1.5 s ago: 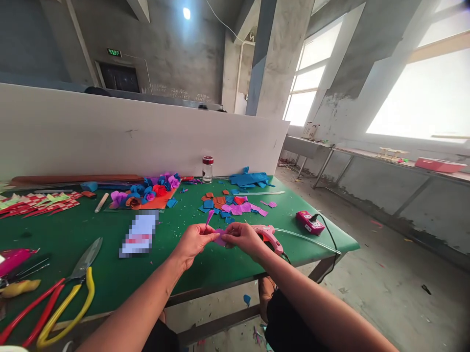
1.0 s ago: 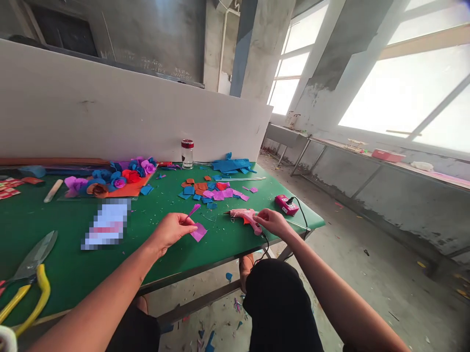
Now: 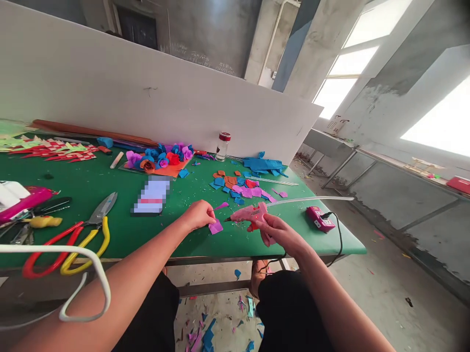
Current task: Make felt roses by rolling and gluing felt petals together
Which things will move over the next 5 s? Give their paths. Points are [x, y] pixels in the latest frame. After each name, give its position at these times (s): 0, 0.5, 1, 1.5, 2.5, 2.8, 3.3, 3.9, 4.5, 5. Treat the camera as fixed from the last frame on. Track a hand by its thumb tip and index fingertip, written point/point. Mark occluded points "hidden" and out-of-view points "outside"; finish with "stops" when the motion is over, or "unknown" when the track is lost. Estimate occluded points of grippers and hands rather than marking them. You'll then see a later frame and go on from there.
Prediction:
pink hot glue gun: [251, 214] [239, 220] [236, 222] [236, 222] [236, 222] [236, 221] [239, 220] [241, 219] [250, 215] [247, 218]
right hand: [256, 220]/[250, 227] [243, 231]/[240, 231] [240, 232]/[241, 235] [240, 232]/[236, 229] [240, 231]/[237, 231] [240, 231]/[238, 232] [243, 229]/[240, 228] [246, 228]/[245, 230] [253, 220]/[253, 228] [249, 225]/[246, 223]

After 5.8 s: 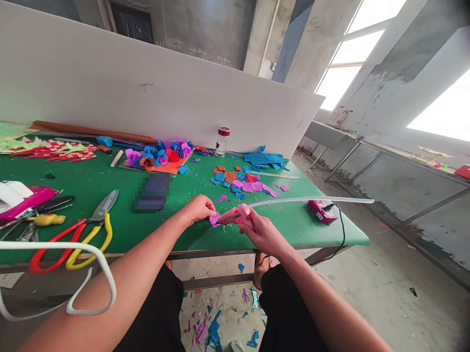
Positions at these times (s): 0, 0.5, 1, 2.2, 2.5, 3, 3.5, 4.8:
pink hot glue gun: [236, 215] [237, 216] [238, 214] [280, 212] stops
purple felt petal: [214, 220] [214, 220] [214, 221] [235, 226] [235, 223] [253, 191] [259, 188] [253, 197]
purple felt bud on a stem: [222, 198] [222, 198] [222, 198] [236, 198] [239, 198] [233, 180] [235, 184] [244, 196]
left hand: [216, 216]/[214, 216] [217, 216]/[214, 216] [216, 216]/[214, 216] [240, 219]/[233, 222] [239, 215]/[234, 219] [235, 199]/[228, 197] [241, 207]/[230, 204] [248, 216]/[239, 213]
right hand: [242, 226]/[238, 213] [240, 226]/[237, 216] [242, 221]/[241, 223] [243, 213]/[239, 215] [239, 220]/[237, 230] [260, 190]/[258, 203] [266, 193]/[267, 197] [260, 200]/[261, 201]

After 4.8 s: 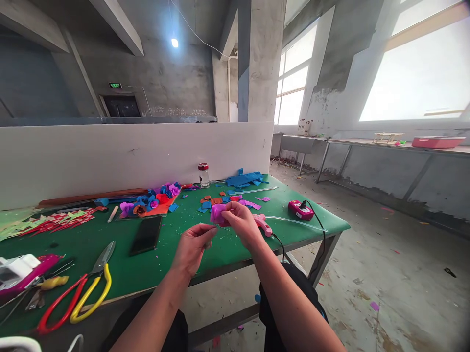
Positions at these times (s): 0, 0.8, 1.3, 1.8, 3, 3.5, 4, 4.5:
purple felt petal: [218, 214] [217, 213] [217, 214] [217, 214] [214, 213] [212, 216] [210, 220] [210, 220]
purple felt bud on a stem: [214, 215] [213, 215] [212, 216] [212, 216] [208, 216] [206, 217] stops
left hand: [219, 229]/[215, 230] [219, 230]/[214, 231] [218, 230]/[214, 231] [218, 229]/[214, 231] [216, 228]/[210, 231] [204, 224]/[206, 224] [203, 226]/[205, 224] [203, 224]/[206, 217]
right hand: [224, 215]/[226, 215] [223, 215]/[225, 214] [222, 214]/[224, 215] [220, 215]/[223, 216] [209, 225]/[210, 217] [205, 227]/[212, 214] [202, 231]/[211, 216] [203, 233]/[211, 219]

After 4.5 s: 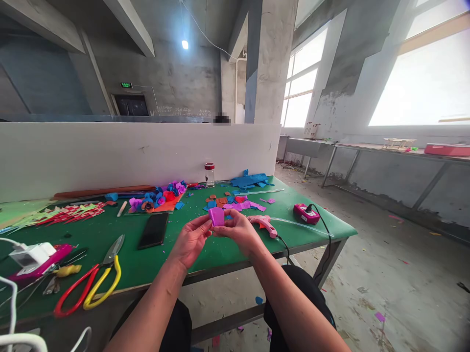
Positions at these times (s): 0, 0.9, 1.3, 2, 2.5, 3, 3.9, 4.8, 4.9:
right hand: [212, 229]/[219, 216] [212, 230]/[219, 219] [213, 231]/[219, 222] [217, 229]/[221, 221] [213, 231]/[220, 222] [215, 229]/[222, 219] [213, 230]/[220, 220] [215, 232]/[214, 227] [213, 233]/[214, 229]

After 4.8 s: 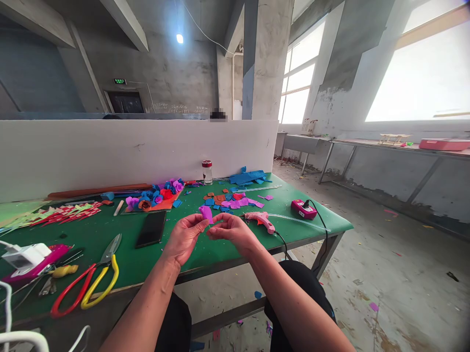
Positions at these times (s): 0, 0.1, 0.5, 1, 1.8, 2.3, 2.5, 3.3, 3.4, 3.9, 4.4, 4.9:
purple felt petal: [207, 213] [207, 213] [207, 213] [209, 212] [208, 211] [206, 211] [205, 211] [216, 221] [219, 221] [217, 211] [214, 213] [216, 218]
purple felt bud on a stem: [204, 213] [204, 213] [204, 213] [205, 212] [205, 211] [206, 212] [205, 212] [216, 221] [219, 221] [217, 213] [214, 214] [216, 219]
left hand: [211, 221]/[209, 220] [211, 220]/[208, 220] [211, 219]/[207, 221] [210, 221]/[210, 222] [210, 221]/[208, 222] [211, 220]/[207, 222] [211, 220]/[207, 222] [219, 226]/[213, 224] [221, 228]/[215, 216] [209, 217]/[214, 219] [218, 225]/[219, 226] [220, 227]/[215, 231]
right hand: [211, 230]/[211, 224] [210, 230]/[211, 226] [208, 232]/[208, 229] [209, 231]/[208, 229] [207, 232]/[207, 230] [208, 232]/[207, 229] [208, 232]/[206, 230] [211, 223]/[211, 226] [216, 220]/[213, 224] [214, 231]/[215, 228] stops

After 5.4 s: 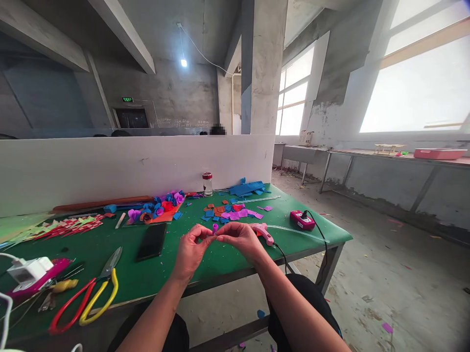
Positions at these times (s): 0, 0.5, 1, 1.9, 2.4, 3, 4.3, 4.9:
purple felt petal: [215, 228] [220, 230] [218, 239] [220, 234] [221, 232] [219, 226] [223, 228] [216, 220]
purple felt bud on a stem: [215, 228] [220, 230] [218, 239] [220, 234] [221, 232] [219, 227] [223, 228] [216, 221]
left hand: [219, 237]/[213, 239] [223, 238]/[217, 243] [218, 236]/[213, 242] [219, 239]/[221, 242] [221, 240]/[225, 246] [222, 237]/[223, 236] [221, 236]/[222, 238] [222, 237]/[219, 239]
right hand: [218, 238]/[218, 235] [220, 234]/[219, 232] [215, 240]/[214, 241] [217, 237]/[214, 234] [219, 234]/[218, 236] [219, 233]/[218, 235] [218, 231]/[216, 236] [222, 226]/[222, 230]

